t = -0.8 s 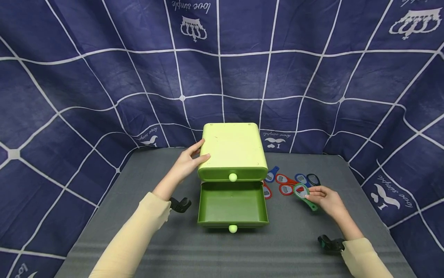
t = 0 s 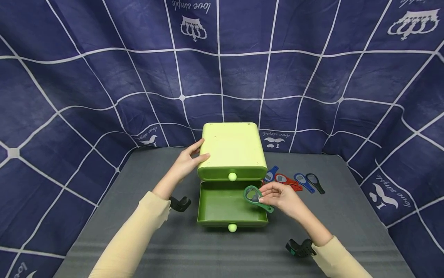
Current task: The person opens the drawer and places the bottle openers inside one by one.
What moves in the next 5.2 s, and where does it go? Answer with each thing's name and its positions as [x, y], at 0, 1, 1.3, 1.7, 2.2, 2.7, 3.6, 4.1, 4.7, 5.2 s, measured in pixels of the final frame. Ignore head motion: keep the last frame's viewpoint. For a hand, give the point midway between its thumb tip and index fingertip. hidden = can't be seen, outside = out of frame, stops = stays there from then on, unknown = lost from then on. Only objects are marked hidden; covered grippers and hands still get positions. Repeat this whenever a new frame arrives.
green bottle opener: [257, 198] [234, 213] [231, 218] stops
red bottle opener: [290, 189] [290, 189] [290, 189] [290, 189] [290, 189] [290, 190] [290, 196] [291, 197] [281, 197] [262, 199]
right hand: [258, 198] [233, 213] [233, 211] [254, 192] [287, 188] [294, 192] [293, 200] [293, 205] [282, 203] [264, 207]

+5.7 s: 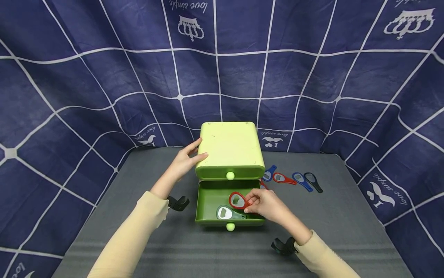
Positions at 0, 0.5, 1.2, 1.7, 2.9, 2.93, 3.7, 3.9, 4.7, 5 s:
red bottle opener: [242, 202] [232, 208] stops
red bottle opener: [263, 186] [263, 186] [263, 186] [263, 186] [263, 186] [263, 186] [263, 188] [263, 188] [268, 190] [278, 186]
right hand: [242, 210] [233, 213] [239, 202] [265, 182] [265, 188] [265, 188] [264, 192] [263, 194] [271, 191] [281, 186]

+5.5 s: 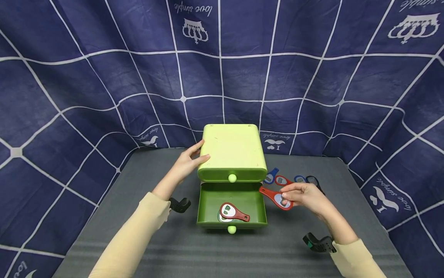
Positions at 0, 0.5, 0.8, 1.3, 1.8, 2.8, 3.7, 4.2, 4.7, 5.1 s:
red bottle opener: [277, 198] [258, 201] [247, 203] [239, 206] stops
right hand: [280, 195] [261, 198] [248, 200] [238, 203] [239, 203] [261, 191] [306, 189] [312, 192] stops

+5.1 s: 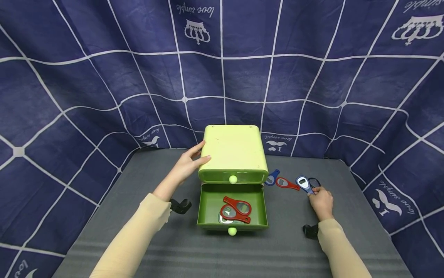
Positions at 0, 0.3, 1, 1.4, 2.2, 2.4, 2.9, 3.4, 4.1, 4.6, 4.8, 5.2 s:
blue bottle opener: [305, 185] [304, 185] [299, 183] [289, 185] [249, 197] [242, 198] [233, 199] stops
right hand: [313, 196] [312, 197] [305, 195] [299, 196] [258, 202] [249, 202] [239, 201] [238, 200] [247, 200] [241, 227] [232, 249] [227, 250]

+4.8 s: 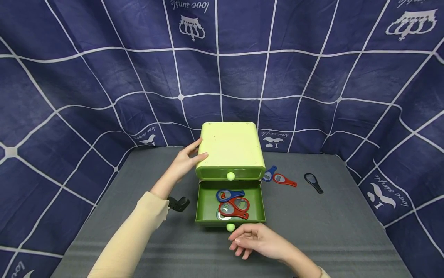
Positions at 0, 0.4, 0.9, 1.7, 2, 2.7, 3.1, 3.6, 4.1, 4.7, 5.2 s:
green drawer with round knob: [230, 206] [230, 206] [231, 205] [231, 198] [230, 190] [230, 186] stops
right hand: [230, 245] [226, 246] [224, 234] [225, 214] [225, 198] [225, 193] [225, 193] [225, 192] [225, 193] [231, 202] [227, 200]

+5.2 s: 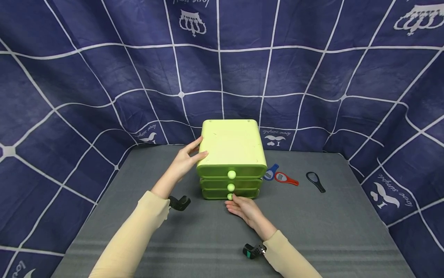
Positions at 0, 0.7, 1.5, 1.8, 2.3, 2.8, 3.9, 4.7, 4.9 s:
green drawer with round knob: [230, 195] [230, 197] [231, 197] [231, 197] [231, 197] [231, 197] [231, 209] [231, 213] [232, 214]
right hand: [228, 200] [228, 202] [225, 194] [226, 192] [226, 193] [229, 203] [226, 227] [227, 242] [240, 248]

